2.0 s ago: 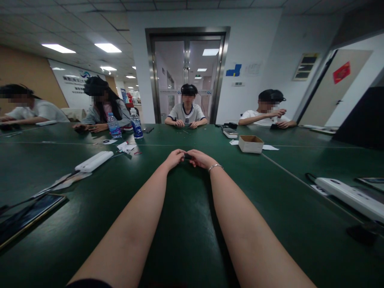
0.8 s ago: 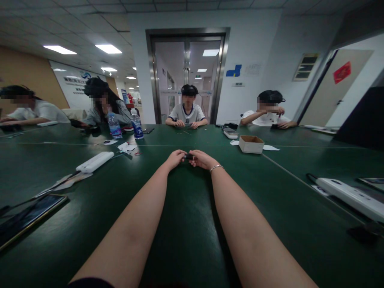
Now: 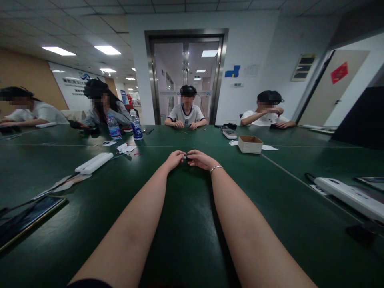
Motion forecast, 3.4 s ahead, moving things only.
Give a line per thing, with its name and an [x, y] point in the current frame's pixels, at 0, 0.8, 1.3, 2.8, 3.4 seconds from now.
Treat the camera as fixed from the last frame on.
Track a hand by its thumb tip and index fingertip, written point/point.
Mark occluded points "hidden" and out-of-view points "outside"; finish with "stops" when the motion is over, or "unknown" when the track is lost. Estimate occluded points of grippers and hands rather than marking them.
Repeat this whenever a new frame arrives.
right hand: [187, 156]/[188, 154] [187, 156]/[188, 154] [187, 160]/[188, 154] [185, 164]/[185, 155] [181, 166]/[183, 157]

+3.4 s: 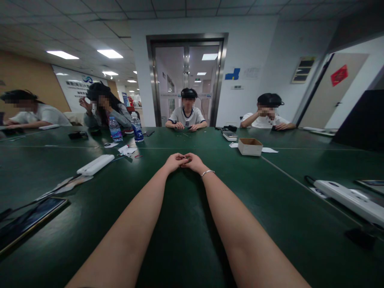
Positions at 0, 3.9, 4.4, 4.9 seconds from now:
right hand: [181, 168]/[183, 159] [205, 171]/[205, 169] [182, 166]/[184, 161] [192, 165]/[191, 158]

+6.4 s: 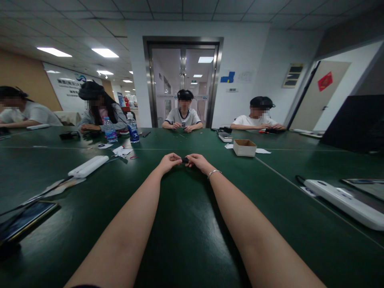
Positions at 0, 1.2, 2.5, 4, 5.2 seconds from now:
left hand: [183, 161]/[180, 160] [181, 157]/[178, 165] [180, 159]/[182, 159] [183, 151]/[184, 150] unknown

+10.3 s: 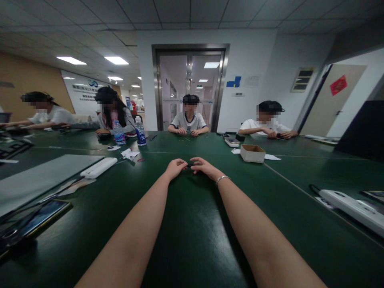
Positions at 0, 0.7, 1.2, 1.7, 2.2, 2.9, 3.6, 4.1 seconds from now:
right hand: [191, 167]/[190, 162] [191, 164]/[191, 162] [191, 165]/[190, 163] [191, 165]/[191, 163] [192, 165]/[191, 162] [192, 166]/[190, 163] [185, 171]/[187, 169] [184, 171]/[186, 168]

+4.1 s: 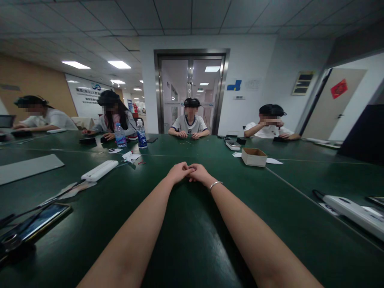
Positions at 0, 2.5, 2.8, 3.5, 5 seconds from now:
small black device: hidden [198, 172] [194, 172] [191, 168] [191, 167]
left hand: [194, 170]/[188, 173] [197, 170]/[195, 169] [191, 172]/[190, 170] stops

